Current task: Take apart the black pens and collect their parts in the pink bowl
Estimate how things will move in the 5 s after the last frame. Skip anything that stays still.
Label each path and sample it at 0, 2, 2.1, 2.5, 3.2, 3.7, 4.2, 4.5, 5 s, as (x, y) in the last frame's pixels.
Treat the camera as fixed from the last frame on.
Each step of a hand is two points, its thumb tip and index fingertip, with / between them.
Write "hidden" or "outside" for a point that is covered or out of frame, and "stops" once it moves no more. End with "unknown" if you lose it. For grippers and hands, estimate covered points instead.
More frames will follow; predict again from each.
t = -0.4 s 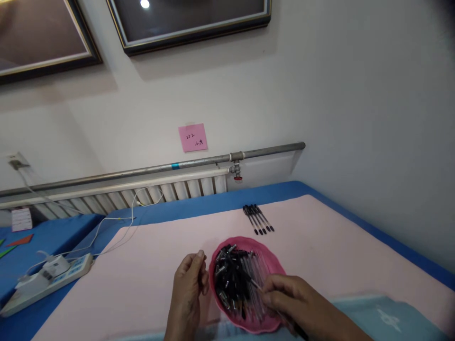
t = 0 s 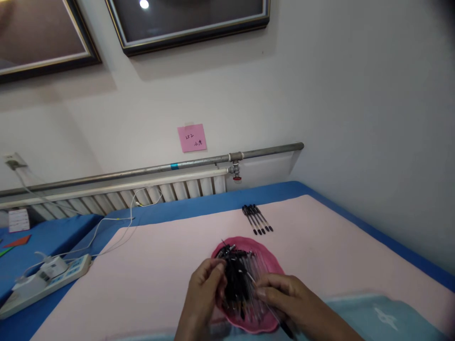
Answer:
black pen with clear barrel: (269, 303) (265, 270) (259, 285) (252, 309) (251, 306) (279, 287) hidden hidden hidden
black pen with clear barrel: (262, 217) (262, 217) (262, 217) (262, 217) (262, 217) (262, 217) (262, 217) (265, 217) (272, 217)
left hand: (227, 261)/(228, 269) (243, 276)/(240, 289) (236, 270)/(233, 269) (238, 266)/(234, 281) (234, 266)/(238, 274) (199, 248)/(199, 265) (219, 255)/(220, 255) (220, 258)/(219, 259) (221, 256)/(224, 261)
right hand: (255, 287)/(260, 301) (260, 270)/(266, 281) (256, 287)/(263, 295) (255, 318)/(254, 324) (264, 321)/(262, 321) (281, 287)/(277, 294) (280, 233)/(275, 238) (268, 218)/(267, 219) (277, 222)/(274, 227)

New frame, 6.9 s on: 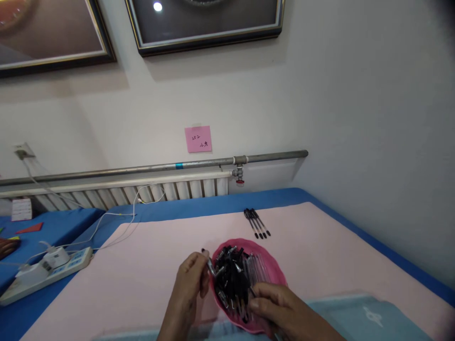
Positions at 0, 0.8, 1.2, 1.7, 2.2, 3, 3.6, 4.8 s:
black pen with clear barrel: (262, 308) (247, 307) (246, 306) (244, 304) (249, 308) (265, 271) (269, 267) (271, 266)
left hand: (211, 248)/(207, 268) (230, 264)/(233, 271) (226, 260)/(229, 268) (225, 258)/(228, 265) (226, 257)/(224, 269) (262, 302)/(254, 308) (266, 288)/(263, 304) (255, 277)/(269, 307)
right hand: (250, 301)/(259, 313) (251, 323)/(256, 319) (249, 312)/(253, 324) (248, 299)/(242, 320) (252, 313)/(256, 318) (259, 270)/(260, 275) (265, 268)/(264, 273) (269, 266)/(266, 269)

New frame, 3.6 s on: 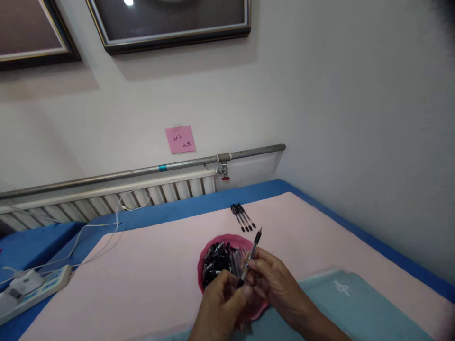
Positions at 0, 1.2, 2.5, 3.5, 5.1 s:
black pen with clear barrel: (250, 259) (252, 257) (232, 317) (236, 284) hidden
black pen with clear barrel: (247, 216) (247, 216) (247, 216) (247, 216) (256, 217)
thin black ink refill: hidden hidden (195, 272) (211, 276) hidden
left hand: (247, 279)/(246, 294) (237, 270)/(252, 296) (188, 248)/(187, 256) (211, 254)/(209, 274) unknown
right hand: (246, 260)/(247, 265) (250, 257)/(248, 261) (240, 328)/(239, 324) (237, 308)/(234, 310) (257, 219)/(257, 221)

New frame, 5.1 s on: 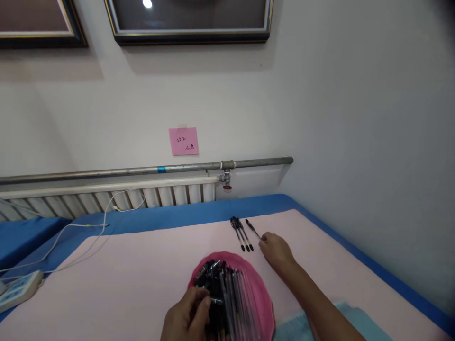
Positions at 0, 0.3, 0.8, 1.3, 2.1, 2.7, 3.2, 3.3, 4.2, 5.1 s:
black pen with clear barrel: (259, 237) (236, 282) outside outside outside outside outside outside outside outside
thin black ink refill: hidden hidden hidden hidden hidden hidden hidden hidden (160, 288) (216, 314)
right hand: (258, 237)/(258, 240) (251, 292)/(240, 285) outside outside outside outside outside outside (252, 337)/outside (245, 326)/(247, 340)

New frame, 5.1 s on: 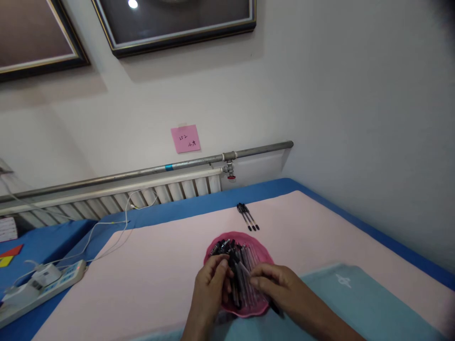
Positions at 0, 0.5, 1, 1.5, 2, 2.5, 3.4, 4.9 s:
black pen with clear barrel: (258, 287) (249, 305) (255, 274) (259, 268) (258, 265) (255, 265) (250, 273) hidden
left hand: (227, 257)/(231, 259) (210, 250)/(209, 261) (239, 270)/(235, 275) (262, 288)/(264, 310) (253, 278)/(263, 305) (262, 288)/(258, 299) (215, 263)/(216, 276) (215, 264)/(219, 266)
right hand: (252, 278)/(254, 289) (252, 305)/(254, 312) (252, 269)/(256, 277) (257, 265)/(261, 278) (255, 262)/(258, 274) (252, 265)/(257, 277) (251, 272)/(254, 276) (261, 223)/(259, 224)

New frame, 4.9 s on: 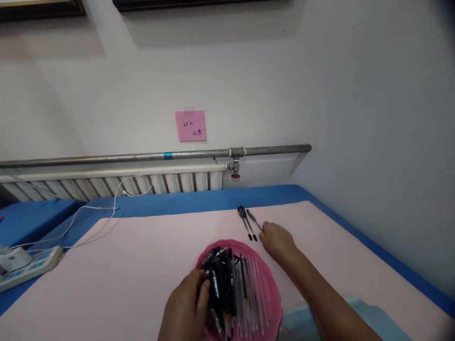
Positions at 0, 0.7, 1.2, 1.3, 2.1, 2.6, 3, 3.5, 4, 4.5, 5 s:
black pen with clear barrel: (259, 226) (232, 329) (264, 324) (257, 332) outside outside outside outside outside (270, 334) outside
black and clear pen cap: hidden (203, 276) (201, 286) hidden hidden hidden hidden hidden hidden hidden hidden
left hand: (207, 278)/(211, 280) (205, 270)/(208, 278) (204, 271)/(196, 294) (201, 267)/(203, 281) (212, 283)/(221, 283) (209, 279)/(216, 278) (209, 282)/(216, 281) (211, 284)/(218, 283) (204, 272)/(195, 287) (209, 271)/(201, 295) (228, 285)/(227, 299)
right hand: (264, 233)/(260, 234) outside (263, 317)/(259, 316) (255, 324)/(249, 323) outside outside unknown

